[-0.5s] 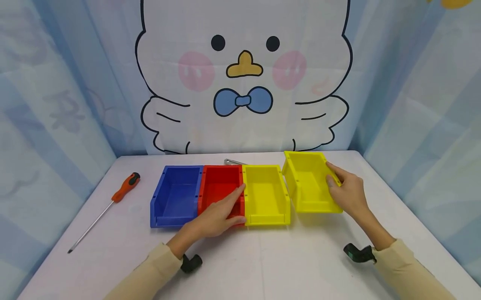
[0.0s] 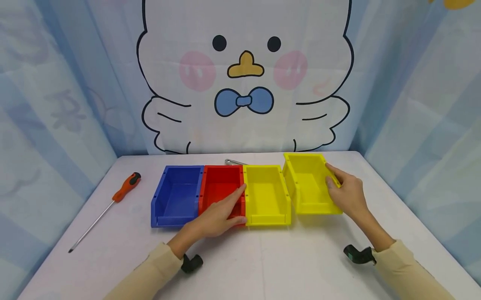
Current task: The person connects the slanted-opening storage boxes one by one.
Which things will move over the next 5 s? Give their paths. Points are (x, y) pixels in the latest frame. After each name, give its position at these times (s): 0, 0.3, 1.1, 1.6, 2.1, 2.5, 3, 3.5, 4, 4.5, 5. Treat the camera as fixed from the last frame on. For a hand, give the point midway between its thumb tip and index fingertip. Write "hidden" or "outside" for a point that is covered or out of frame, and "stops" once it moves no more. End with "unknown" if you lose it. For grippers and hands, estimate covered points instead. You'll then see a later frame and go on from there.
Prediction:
right hand: (328, 170) (327, 171) (315, 156) (292, 164) (290, 164) (290, 164) (288, 167) (287, 169) (287, 169) stops

